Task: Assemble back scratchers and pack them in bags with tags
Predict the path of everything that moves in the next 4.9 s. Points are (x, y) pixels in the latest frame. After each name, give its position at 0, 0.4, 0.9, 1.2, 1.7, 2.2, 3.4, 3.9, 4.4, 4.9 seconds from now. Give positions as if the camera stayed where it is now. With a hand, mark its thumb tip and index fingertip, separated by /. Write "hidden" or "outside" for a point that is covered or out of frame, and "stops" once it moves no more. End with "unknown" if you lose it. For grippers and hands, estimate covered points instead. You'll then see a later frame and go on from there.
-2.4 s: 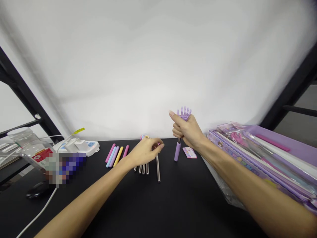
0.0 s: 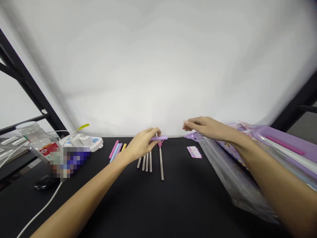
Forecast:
purple telescopic back scratcher: (174, 137) (176, 141) (185, 140) (186, 139) (184, 141) (170, 143) (182, 123) (195, 129) (188, 136) (187, 136)
left hand: (159, 140)/(160, 139) (161, 142)/(162, 141) (163, 142)/(162, 140) (165, 143)/(162, 144) (168, 145)/(166, 141) (143, 116)/(153, 127) (170, 144)/(170, 146) (167, 142)/(164, 149) (168, 143)/(167, 150) (170, 144)/(170, 149)
right hand: (184, 126)/(184, 131) (186, 146)/(188, 147) (192, 144)/(194, 146) (192, 143)/(194, 145) (190, 146)/(192, 147) (175, 146)/(178, 150) (197, 105)/(191, 106) (190, 107)/(202, 111) (183, 103)/(193, 122) (182, 105)/(193, 124)

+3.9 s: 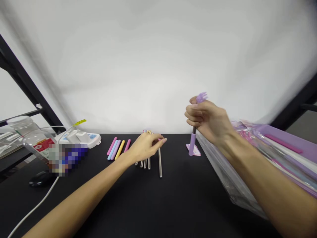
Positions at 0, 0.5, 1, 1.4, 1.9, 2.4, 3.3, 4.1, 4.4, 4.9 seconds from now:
purple telescopic back scratcher: (195, 126) (188, 132) (187, 133) (183, 129) (170, 134) (165, 133) (150, 126) (168, 135) (182, 129) (165, 132)
left hand: (166, 139)/(163, 146) (167, 140)/(165, 147) (169, 140)/(169, 146) (180, 143)/(182, 145) (164, 134)/(166, 133) (155, 135)/(154, 132) (142, 126)/(139, 128) (162, 136)/(162, 134) (145, 133)/(143, 136) (154, 134)/(151, 134)
right hand: (191, 102)/(203, 107) (183, 99)/(194, 119) (183, 100)/(193, 120) (189, 96)/(194, 119) (179, 138)/(174, 133) (184, 138)/(193, 142) (192, 130)/(206, 131) (173, 136)/(176, 140) (192, 130)/(198, 136) (182, 136)/(190, 137)

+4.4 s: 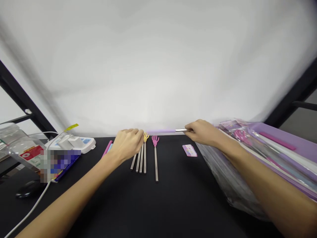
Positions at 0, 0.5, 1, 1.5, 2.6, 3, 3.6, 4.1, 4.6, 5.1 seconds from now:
purple telescopic back scratcher: (178, 130) (161, 135) (159, 136) (158, 140) (147, 126) (153, 130) (159, 131) (162, 139) (169, 137) (180, 145)
left hand: (140, 136)/(139, 139) (149, 137)/(147, 136) (154, 141)/(150, 138) (156, 143)/(151, 143) (139, 130)/(132, 128) (152, 134)/(148, 133) (148, 132)/(142, 133) (166, 141)/(159, 139) (170, 139)/(170, 139) (181, 147)/(179, 149)
right hand: (188, 132)/(194, 137) (178, 137)/(186, 139) (175, 140)/(181, 144) (170, 139)/(171, 144) (192, 126)/(199, 134) (185, 131)/(191, 136) (192, 131)/(198, 135) (179, 140)/(183, 143) (208, 143)/(206, 137) (218, 152)/(223, 153)

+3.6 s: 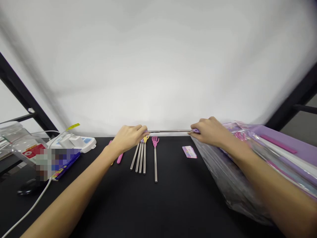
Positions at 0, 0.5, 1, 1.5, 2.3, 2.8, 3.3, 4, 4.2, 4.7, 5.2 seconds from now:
purple telescopic back scratcher: (159, 132) (162, 140) (170, 138) (180, 146) (166, 144) (157, 145) (156, 143) (154, 140) (155, 139) (155, 139) (158, 139)
long clear plastic bag: hidden hidden hidden (222, 150) (192, 122) (189, 119) (205, 111) (209, 104) (208, 110) (222, 108) (226, 110)
left hand: (148, 133)/(142, 133) (166, 142)/(159, 140) (170, 140)/(170, 140) (181, 148)/(179, 150) (169, 145)/(164, 150) (159, 146)/(154, 150) (159, 142)/(156, 149) (159, 140)/(155, 145) (159, 138)/(156, 143) (159, 138)/(156, 143) (160, 139)/(160, 142)
right hand: (192, 132)/(198, 136) (179, 141)/(183, 144) (208, 144)/(206, 139) (218, 154)/(223, 155) (194, 129)/(196, 107) (186, 134)/(185, 125) (186, 125)/(189, 128) (187, 123)/(189, 128) (185, 124)/(187, 128) (186, 126)/(187, 128) (185, 128)/(187, 125)

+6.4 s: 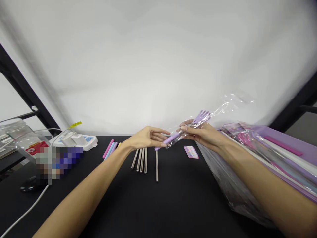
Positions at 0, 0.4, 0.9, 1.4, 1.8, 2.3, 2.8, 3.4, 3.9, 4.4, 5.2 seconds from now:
purple telescopic back scratcher: (182, 130) (191, 125) (195, 123) (197, 123) (196, 124) (185, 128) (180, 165) (177, 187) (177, 191) (177, 193) (174, 195)
long clear plastic bag: (209, 118) (205, 119) (200, 122) (199, 124) (197, 124) (186, 130) (180, 167) (177, 187) (178, 190) (177, 191) (174, 194)
small pink printed tag: (191, 152) (191, 152) (191, 152) (191, 152) (191, 152) (191, 152) (191, 152) (191, 152) (193, 152) (196, 153) (185, 135)
left hand: (169, 147)/(172, 135) (170, 144)/(174, 135) (174, 144)/(171, 142) (166, 152)/(172, 134) (176, 148)/(172, 143) (176, 158)/(170, 158) (174, 131)/(172, 124) (174, 153)/(175, 128) (175, 159)/(177, 133) (175, 161)/(177, 135) (178, 162)/(178, 126)
right hand: (182, 128)/(181, 127) (182, 129)/(182, 127) (183, 128)/(182, 127) (187, 125)/(188, 123) (183, 130)/(184, 127) (182, 124)/(183, 127) (173, 158)/(175, 156) (193, 158)/(188, 145) (194, 159)/(191, 148) (194, 157)/(195, 150) (182, 135)/(182, 135)

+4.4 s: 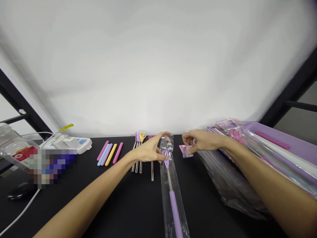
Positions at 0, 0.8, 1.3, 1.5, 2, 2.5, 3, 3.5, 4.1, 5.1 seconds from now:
purple telescopic back scratcher: (172, 191) (169, 194) (167, 193) (167, 193) (169, 191) (170, 188) (168, 183) (207, 135) (267, 148) hidden
long clear plastic bag: (172, 190) (169, 192) (167, 191) (167, 191) (168, 190) (170, 188) (168, 185) (207, 135) (267, 148) hidden
small pink printed tag: (188, 151) (175, 134) (174, 136) (172, 137) (172, 141) (170, 139) (161, 135) (189, 108) (247, 118) hidden
left hand: (170, 160)/(172, 134) (172, 161)/(172, 125) (172, 160)/(171, 123) (172, 159)/(171, 123) (172, 157)/(170, 126) (173, 156)/(168, 132) (172, 148)/(166, 132) (177, 122)/(169, 119) (232, 158)/(234, 156) (116, 143)/(121, 140)
right hand: (188, 154)/(189, 148) (176, 134)/(176, 134) (175, 136)/(175, 132) (174, 138)/(176, 136) (175, 137)/(175, 137) (175, 142)/(175, 141) (173, 141)/(182, 135) (196, 134)/(200, 128) (262, 150)/(265, 150) (156, 156)/(157, 153)

